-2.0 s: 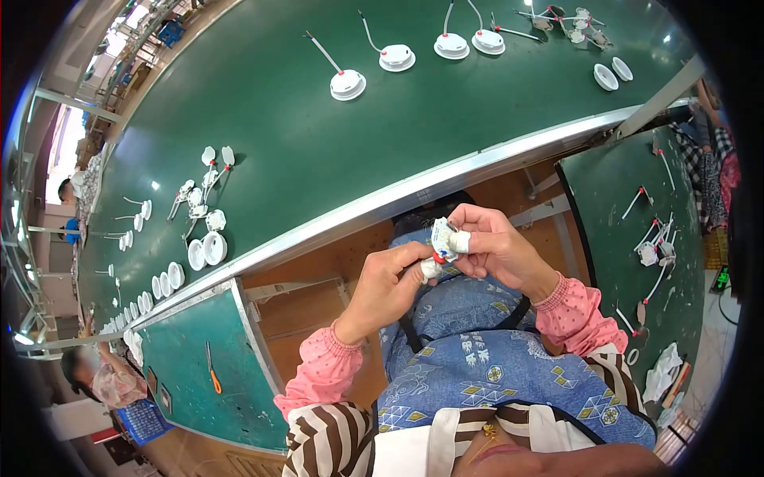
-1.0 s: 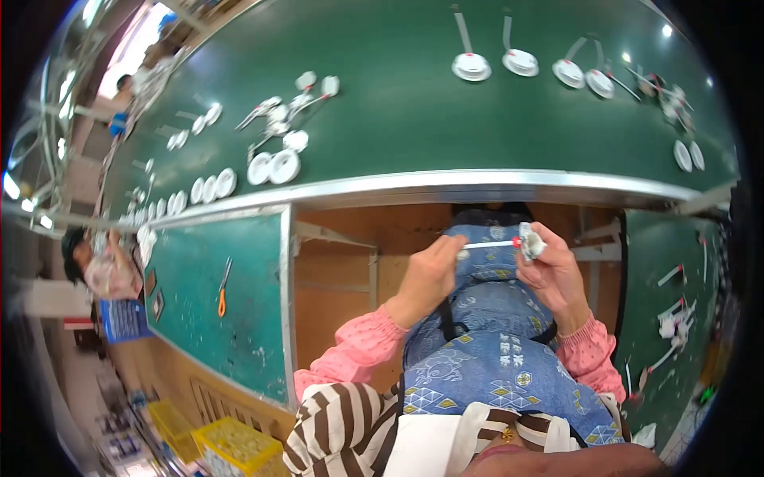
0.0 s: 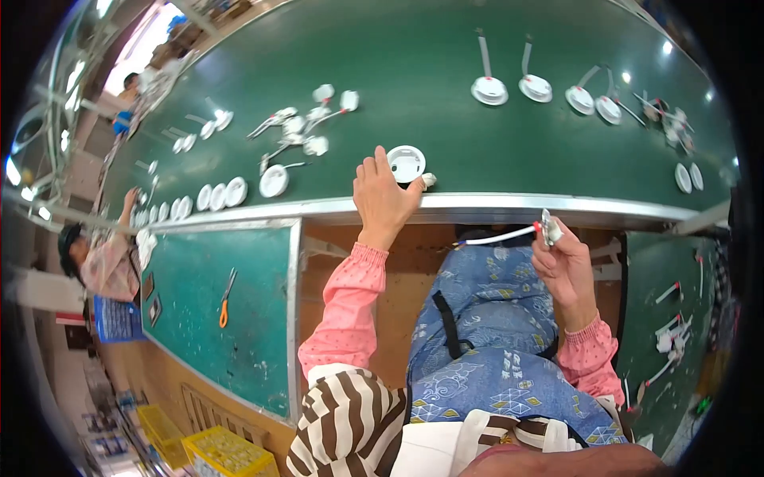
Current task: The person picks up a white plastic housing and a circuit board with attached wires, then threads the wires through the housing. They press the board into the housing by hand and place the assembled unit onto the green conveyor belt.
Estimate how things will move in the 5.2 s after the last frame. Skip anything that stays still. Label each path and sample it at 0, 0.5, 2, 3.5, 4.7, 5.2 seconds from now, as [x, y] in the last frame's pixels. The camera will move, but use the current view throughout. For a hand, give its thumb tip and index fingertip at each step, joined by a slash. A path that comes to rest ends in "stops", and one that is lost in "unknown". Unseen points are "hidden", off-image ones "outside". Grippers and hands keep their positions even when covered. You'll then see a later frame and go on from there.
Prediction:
white round plastic housing: [405, 163] [481, 164] [528, 231] [523, 289] [504, 266] [497, 273]
circuit board with wires: [548, 229] [582, 198] [523, 234] [531, 292] [501, 268] [496, 273]
left hand: [418, 182]/[379, 151] [485, 188]/[476, 141] [519, 249]/[533, 197] [493, 302]/[509, 301] [493, 286]/[487, 252] [489, 273]/[487, 254]
right hand: [555, 230]/[544, 223] [588, 196]/[584, 189] [537, 243]/[539, 234] [516, 313]/[509, 278] [527, 283]/[526, 250] [514, 273]/[523, 262]

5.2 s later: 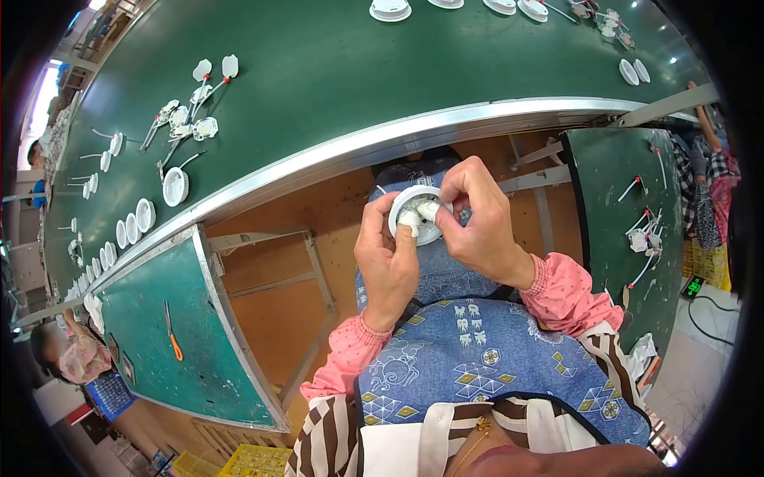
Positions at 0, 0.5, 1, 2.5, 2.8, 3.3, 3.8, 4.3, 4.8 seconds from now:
white round plastic housing: [418, 215] [422, 221] [423, 222] [408, 214] [408, 222] [405, 227] [400, 235] [398, 241] [398, 244]
circuit board with wires: [419, 213] [422, 221] [423, 222] [407, 212] [405, 219] [404, 225] [400, 234] [396, 240] [395, 243]
left hand: [410, 217]/[402, 195] [411, 219]/[409, 201] [412, 220]/[411, 204] [395, 219]/[390, 188] [392, 227]/[392, 191] [389, 226]/[391, 200] [388, 237]/[386, 207] [384, 239]/[376, 215] [387, 241]/[378, 223]
right hand: [442, 208]/[448, 193] [437, 210]/[438, 196] [431, 213]/[434, 200] [415, 208]/[411, 197] [416, 212]/[406, 197] [411, 219]/[404, 208] [411, 226]/[400, 215] [406, 228]/[396, 218] [407, 233]/[398, 222]

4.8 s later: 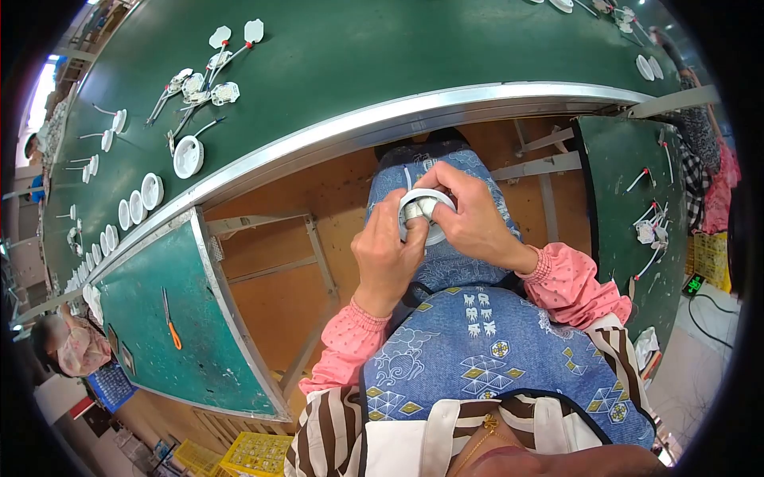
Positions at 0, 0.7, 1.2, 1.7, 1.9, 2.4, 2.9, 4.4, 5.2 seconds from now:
white round plastic housing: [426, 216] [417, 206] [419, 204] [388, 161] outside [415, 11] stops
circuit board with wires: [423, 215] [418, 202] [420, 201] [401, 154] hidden hidden hidden hidden hidden
circuit board with wires: [224, 93] [224, 93] [224, 93] [224, 93] [224, 93] [224, 93] [320, 58] [511, 109] [567, 140]
left hand: [413, 213]/[405, 193] [410, 215]/[402, 188] [405, 205]/[404, 184] [375, 160]/[370, 120] outside [308, 39]/[295, 21] [319, 79]/[297, 61] [207, 172]/[176, 142] [460, 99]/[461, 70]
right hand: [435, 204]/[426, 193] [431, 197]/[424, 184] [429, 194]/[424, 183] [467, 172]/[453, 131] [473, 176]/[462, 159] [449, 171]/[439, 165] [419, 124]/[405, 104] [513, 107]/[489, 98] [564, 127]/[552, 129]

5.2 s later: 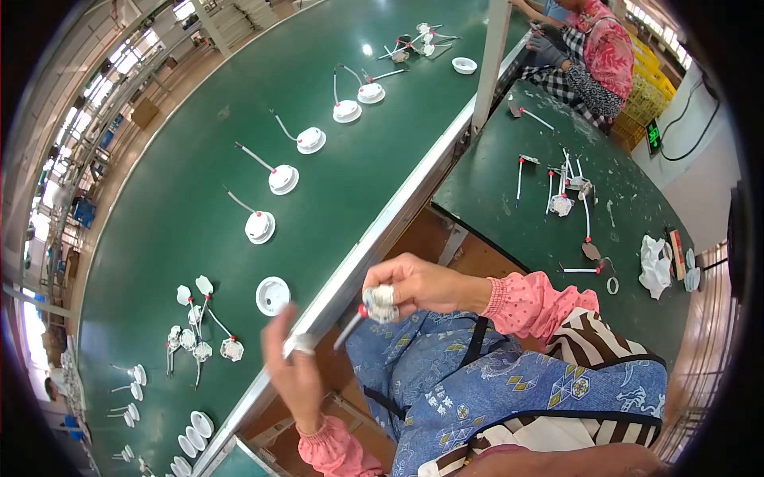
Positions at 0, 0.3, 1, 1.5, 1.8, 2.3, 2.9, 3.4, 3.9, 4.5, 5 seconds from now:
white round plastic housing: [273, 296] [273, 296] [279, 292] [285, 302] [301, 314] [330, 339] [343, 353] [360, 358] [369, 383] [371, 387] [362, 382]
circuit board with wires: [381, 304] [391, 299] [373, 258] [344, 302] [337, 307] [339, 338] [352, 352] [372, 353] [382, 369] hidden hidden
left hand: [302, 337]/[289, 314] [358, 358]/[371, 363] [296, 304]/[267, 277] [314, 311]/[269, 291] [327, 323]/[284, 299] [355, 344]/[311, 320] [361, 364]/[327, 335] [367, 373]/[370, 366] [366, 399]/[374, 394] [375, 398]/[384, 393] [371, 395]/[382, 395]
right hand: [374, 294]/[370, 300] [384, 299]/[376, 302] [372, 247]/[364, 250] [339, 298]/[336, 301] [347, 299]/[330, 295] [353, 331]/[336, 329] [366, 349]/[350, 349] [382, 366]/[335, 358] [386, 395]/[357, 383] [379, 414]/[356, 393] [370, 402]/[352, 374]

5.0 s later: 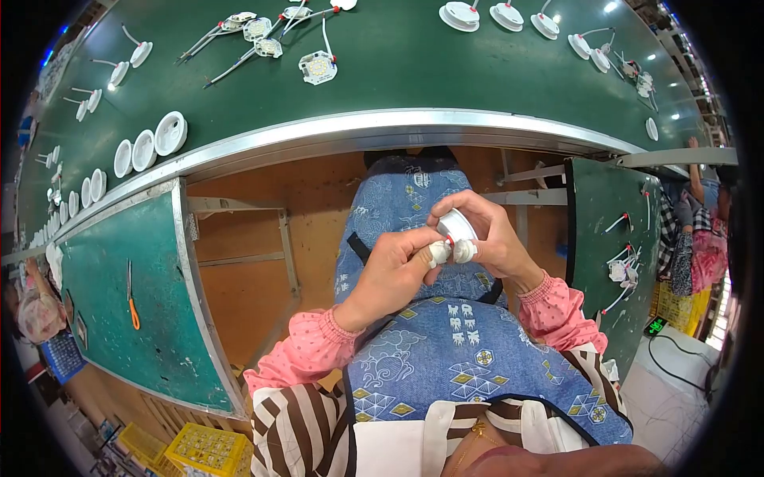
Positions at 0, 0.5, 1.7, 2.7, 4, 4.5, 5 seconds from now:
white round plastic housing: [456, 228] [449, 237] [420, 225] [416, 220] [405, 209] [400, 219] [399, 211]
circuit board with wires: hidden hidden [420, 223] [416, 220] [405, 206] [399, 216] [398, 208]
left hand: [442, 250]/[451, 260] [425, 244]/[436, 245] [411, 222]/[412, 205] [403, 220]/[408, 204] [394, 218]/[392, 183] [387, 219]/[392, 193] [387, 212]/[392, 182]
right hand: [458, 257]/[438, 210] [444, 267]/[430, 211] [438, 218]/[435, 203] [427, 215]/[425, 207] [418, 205]/[413, 193] [412, 211]/[406, 199] [410, 205]/[407, 195]

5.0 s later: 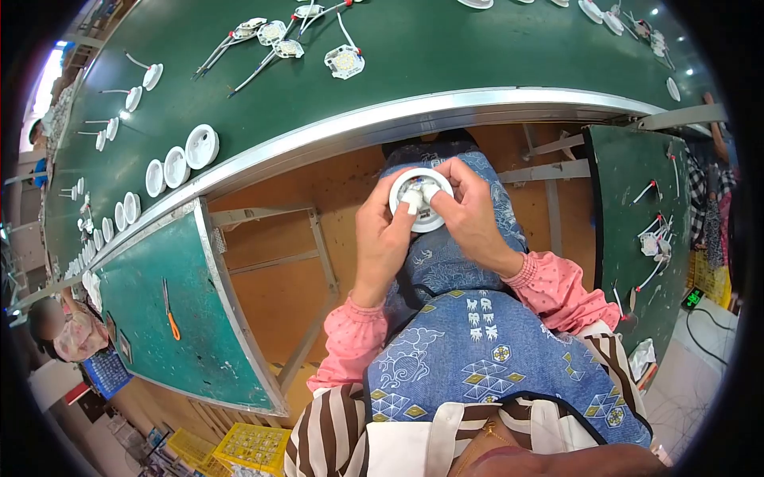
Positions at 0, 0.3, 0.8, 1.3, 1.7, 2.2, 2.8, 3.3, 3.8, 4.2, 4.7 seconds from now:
white round plastic housing: [421, 199] [440, 196] [457, 209] [448, 218] [451, 210] [437, 227] [442, 236] [443, 220] [456, 209] [458, 189] [513, 94]
circuit board with wires: [420, 197] [441, 194] hidden hidden hidden hidden hidden hidden hidden hidden hidden
left hand: [409, 201]/[411, 172] [409, 213]/[412, 184] [428, 222]/[436, 206] [410, 216]/[422, 210] [366, 206]/[371, 193] [401, 186]/[424, 178] [437, 213]/[441, 213] [408, 187]/[412, 165] [417, 199]/[439, 187] [461, 247]/[460, 260] [466, 63]/[472, 101]
right hand: [431, 192]/[428, 183] [445, 188]/[430, 184] [460, 176]/[429, 182] [443, 186]/[429, 203] [445, 167]/[427, 197] [427, 188]/[410, 221] [429, 189]/[414, 212] [435, 177]/[418, 209] [460, 175]/[438, 182] [457, 160]/[441, 165] [551, 127]/[498, 89]

